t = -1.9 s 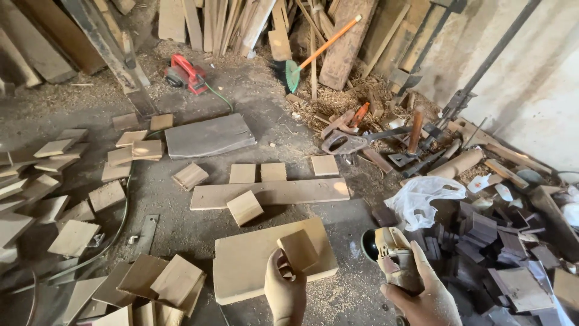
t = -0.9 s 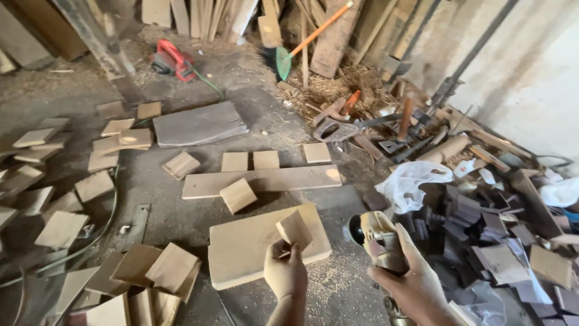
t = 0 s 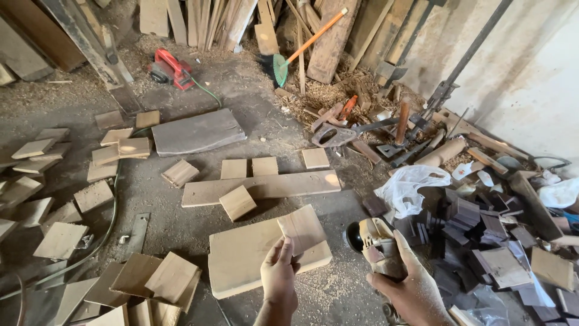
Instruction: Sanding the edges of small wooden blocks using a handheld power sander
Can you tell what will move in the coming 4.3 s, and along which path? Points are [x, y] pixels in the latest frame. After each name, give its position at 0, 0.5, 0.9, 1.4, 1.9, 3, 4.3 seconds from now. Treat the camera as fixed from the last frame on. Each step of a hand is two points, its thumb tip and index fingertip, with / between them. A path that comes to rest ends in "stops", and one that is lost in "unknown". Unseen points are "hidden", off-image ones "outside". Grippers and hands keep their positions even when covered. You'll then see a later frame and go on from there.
yellow handheld power sander: [383, 250] [380, 248] [378, 247] [373, 249] [366, 247] [300, 234] [292, 239]
small square wooden block: [301, 229] [297, 232] [288, 242] [285, 248] [279, 252] [279, 244] [277, 247]
left hand: [286, 243]/[290, 237] [280, 246]/[287, 232] [282, 250]/[295, 243] [289, 264]/[296, 261] [280, 263]/[291, 281] [305, 288]/[276, 260] [307, 296]/[279, 265]
right hand: [373, 281]/[398, 238] [371, 280]/[394, 236] [370, 280]/[390, 235] [366, 280]/[386, 236] [358, 278]/[380, 235] [304, 261]/[311, 213] [294, 265]/[304, 214]

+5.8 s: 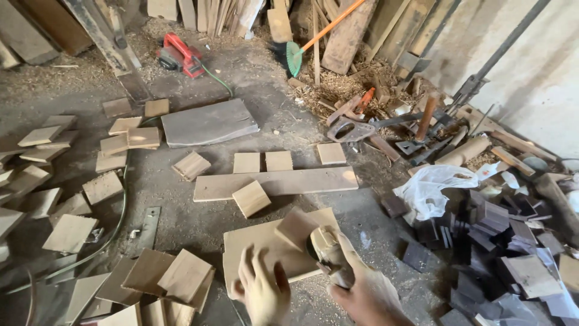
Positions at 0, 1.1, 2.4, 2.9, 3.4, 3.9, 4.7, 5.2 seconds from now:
yellow handheld power sander: [332, 256] [393, 260] [332, 225] [309, 228] [319, 221] [311, 224] [407, 250] [426, 259]
small square wooden block: [297, 227] [319, 229] [304, 235] [299, 239] [300, 234] [299, 237] [305, 235] [304, 233]
left hand: [280, 265]/[267, 252] [331, 236]/[317, 217] [333, 290]/[309, 257] [333, 294]/[311, 257] [336, 293]/[310, 254] [336, 301]/[312, 260] [325, 247]/[282, 243] [314, 248]/[290, 221]
right hand: [336, 288]/[347, 231] [385, 299]/[408, 245] [334, 253]/[348, 203] [311, 251]/[321, 202] [321, 246]/[331, 198] [313, 248]/[321, 200] [398, 283]/[418, 231] [416, 294]/[445, 245]

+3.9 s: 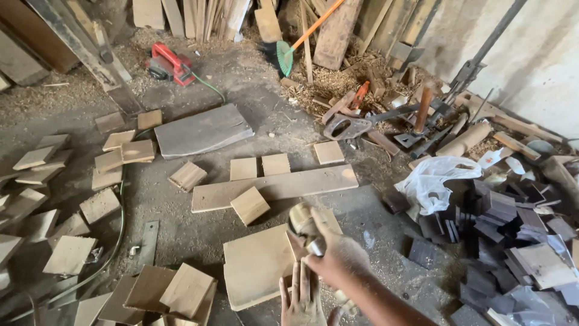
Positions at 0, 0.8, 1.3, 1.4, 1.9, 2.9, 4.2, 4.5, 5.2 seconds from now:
yellow handheld power sander: [308, 231] [409, 252] [429, 260] [426, 259] [419, 264] [409, 270] [362, 250] [355, 247] [344, 252]
small square wooden block: [299, 245] [305, 242] [303, 241] [297, 242] [292, 241] [305, 225] [314, 260] [313, 262] [309, 263]
left hand: [341, 307]/[314, 267] [327, 252]/[283, 251] [315, 255]/[288, 229] [307, 261]/[285, 232] [294, 258]/[278, 244] [299, 241]/[290, 233] [308, 271]/[306, 264] stops
right hand: [313, 256]/[318, 206] [402, 288]/[419, 232] [421, 298]/[449, 244] [420, 299]/[444, 243] [413, 304]/[439, 250] [400, 311]/[426, 251] [365, 289]/[375, 225] [359, 285]/[367, 223] [350, 290]/[355, 226]

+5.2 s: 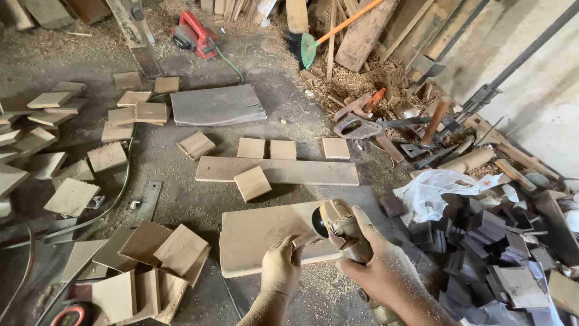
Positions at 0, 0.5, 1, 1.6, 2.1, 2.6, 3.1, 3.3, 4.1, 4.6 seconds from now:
yellow handheld power sander: [345, 232] [349, 226] [342, 227] [332, 233] [324, 240] [391, 225] [411, 240] [416, 240] [411, 242] [402, 241]
small square wooden block: [306, 240] [307, 238] [306, 240] [305, 243] [301, 250] [308, 232] [324, 230] [324, 228] [314, 200] [311, 206]
left hand: [299, 247]/[301, 241] [300, 248]/[300, 242] [300, 250]/[301, 241] [302, 251]/[303, 241] [301, 249]/[302, 240] [304, 246]/[302, 240] [322, 240]/[321, 228] [321, 238]/[322, 231] [307, 206]/[310, 198] [305, 217]/[306, 215]
right hand: [345, 266]/[359, 210] [348, 258]/[362, 204] [344, 261]/[357, 205] [333, 268]/[346, 210] [330, 279]/[336, 215] [380, 260]/[409, 208] [397, 271]/[432, 230] [403, 269]/[435, 230] [398, 267]/[410, 230] [391, 267]/[413, 228]

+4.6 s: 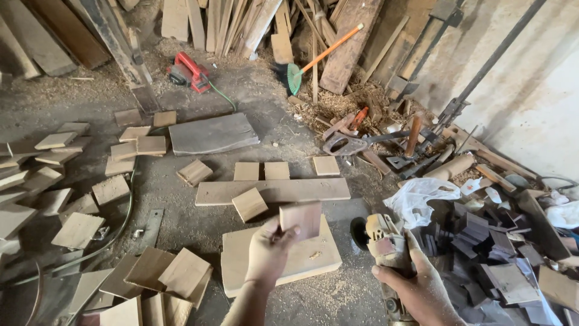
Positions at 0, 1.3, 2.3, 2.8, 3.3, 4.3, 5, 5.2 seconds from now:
yellow handheld power sander: [386, 247] [328, 237] [301, 251] [344, 228] [306, 252] [386, 251] [411, 255] [412, 252]
small square wooden block: [300, 221] [298, 252] [290, 265] [301, 250] [291, 267] [303, 242] [308, 243] [320, 257]
left hand: [295, 232]/[296, 230] [291, 261]/[291, 259] [292, 263]/[292, 260] [292, 263]/[292, 257] [291, 263]/[291, 262] [299, 252]/[300, 244] [305, 253]/[306, 243] [313, 276]/[314, 254]
right hand: [378, 273]/[396, 234] [328, 269]/[341, 217] [307, 289]/[311, 229] [341, 260]/[356, 206] [313, 291]/[313, 232] [378, 283]/[401, 237] [402, 270]/[406, 246] [402, 270]/[405, 243]

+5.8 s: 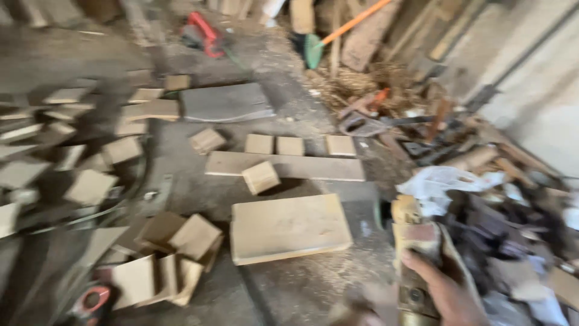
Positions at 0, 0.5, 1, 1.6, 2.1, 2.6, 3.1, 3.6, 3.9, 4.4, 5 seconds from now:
yellow handheld power sander: [418, 241] [407, 246] [397, 243] [357, 224] [328, 231] [350, 221] [326, 232] [338, 227] [337, 229] [328, 234] [369, 212]
small square wooden block: [194, 236] [202, 242] [218, 211] [314, 231] [302, 241] [314, 231] [303, 241] [309, 237] [309, 236] [305, 244] [317, 230]
right hand: [410, 260]/[417, 232] [400, 268]/[403, 236] [389, 270]/[403, 231] [349, 262]/[375, 202] [332, 267]/[337, 212] [347, 253]/[361, 196] [331, 267]/[337, 208] [340, 259]/[349, 200] [341, 264]/[349, 203] [337, 268]/[341, 209] [365, 243]/[385, 193]

